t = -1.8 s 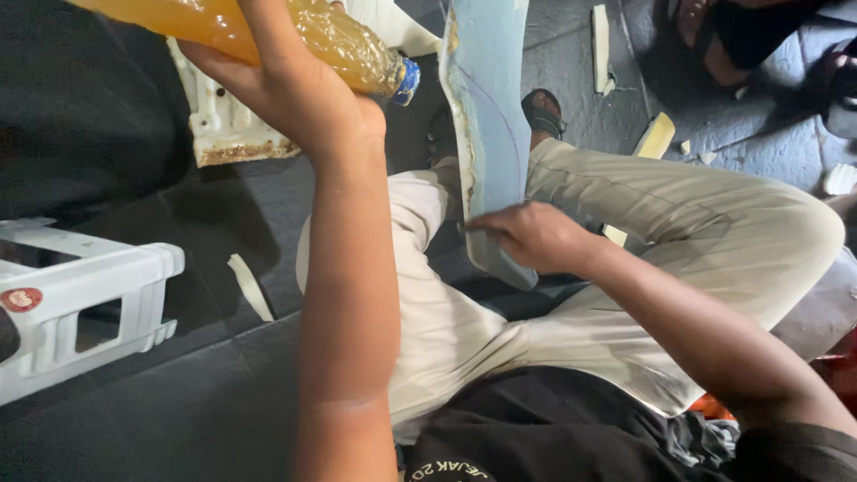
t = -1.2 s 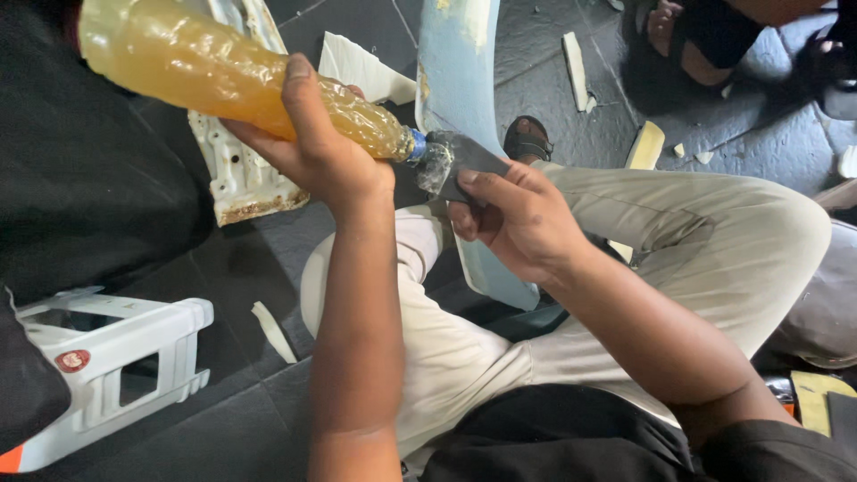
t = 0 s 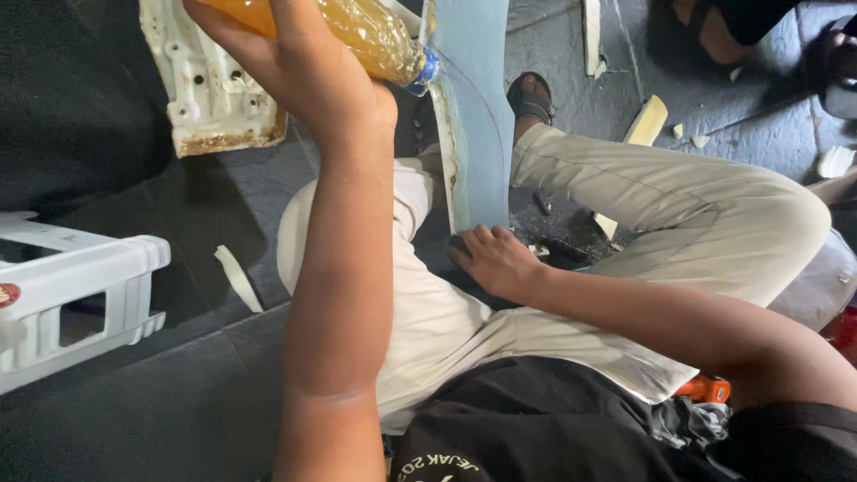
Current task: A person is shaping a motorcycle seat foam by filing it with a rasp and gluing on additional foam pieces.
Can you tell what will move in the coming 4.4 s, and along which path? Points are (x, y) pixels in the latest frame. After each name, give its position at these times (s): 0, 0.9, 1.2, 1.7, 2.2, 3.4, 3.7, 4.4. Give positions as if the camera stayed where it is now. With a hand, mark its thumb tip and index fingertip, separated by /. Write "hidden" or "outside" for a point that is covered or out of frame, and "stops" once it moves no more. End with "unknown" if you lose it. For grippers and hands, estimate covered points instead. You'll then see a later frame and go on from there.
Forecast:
plastic bottle of yellow glue: (295, 13) (278, 5) outside outside outside outside outside outside
flat dark gray glue spreader: (461, 245) (460, 229) (457, 229) (471, 122) (464, 187) (462, 182) (457, 129) (458, 104)
right hand: (476, 272)/(456, 262) (468, 246)/(460, 237) (473, 249)/(458, 228) (478, 137)/(499, 178) (475, 202)/(451, 177) (469, 210)/(461, 191) (467, 157)/(458, 140) (471, 116)/(497, 149)

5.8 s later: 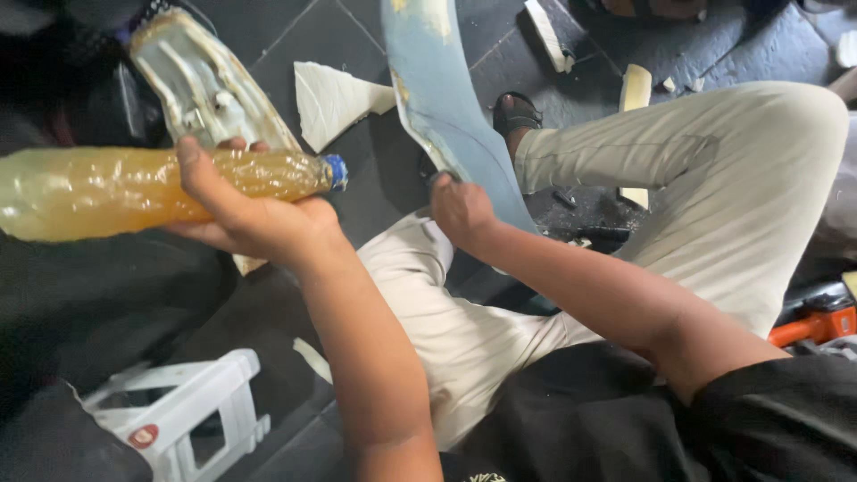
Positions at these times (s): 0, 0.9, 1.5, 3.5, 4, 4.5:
plastic bottle of yellow glue: (161, 185) (335, 126) (312, 123) hidden hidden hidden
flat dark gray glue spreader: (442, 183) (476, 158) (361, 158) hidden hidden hidden
light blue motorcycle seat foam: (446, 114) (446, 114) (457, 119) outside outside outside
left hand: (187, 160)/(137, 186) (304, 108)/(320, 119) (290, 110)/(306, 123) unknown
right hand: (445, 204)/(442, 179) (499, 184)/(479, 130) (506, 206)/(513, 149) (382, 41)/(381, 26) (529, 24)/(514, 6) (733, 277)/(734, 268)

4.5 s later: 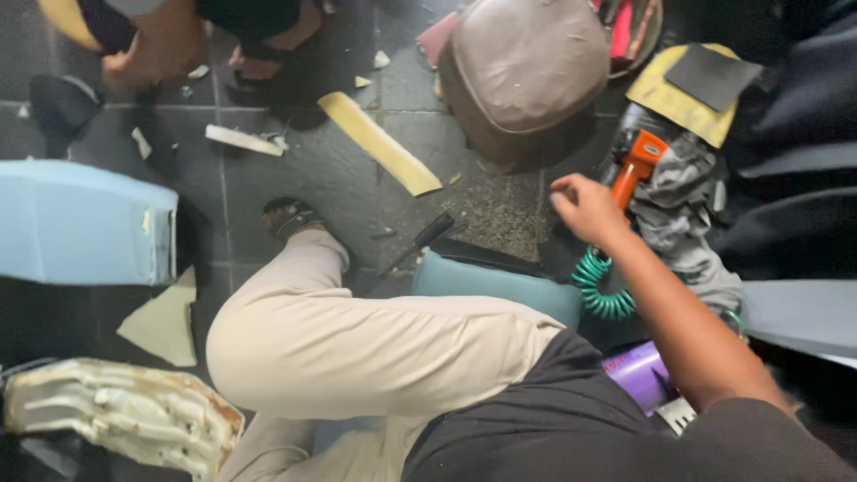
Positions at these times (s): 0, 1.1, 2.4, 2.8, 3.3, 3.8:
plastic bottle of yellow glue: hidden outside outside outside outside (234, 351)
flat dark gray glue spreader: hidden outside outside outside outside (130, 281)
long yellow foam strip: (379, 145) (146, 206) (302, 299) stops
right hand: (555, 203)/(553, 190) (226, 306)/(137, 248) outside outside outside (155, 295)/(120, 301)

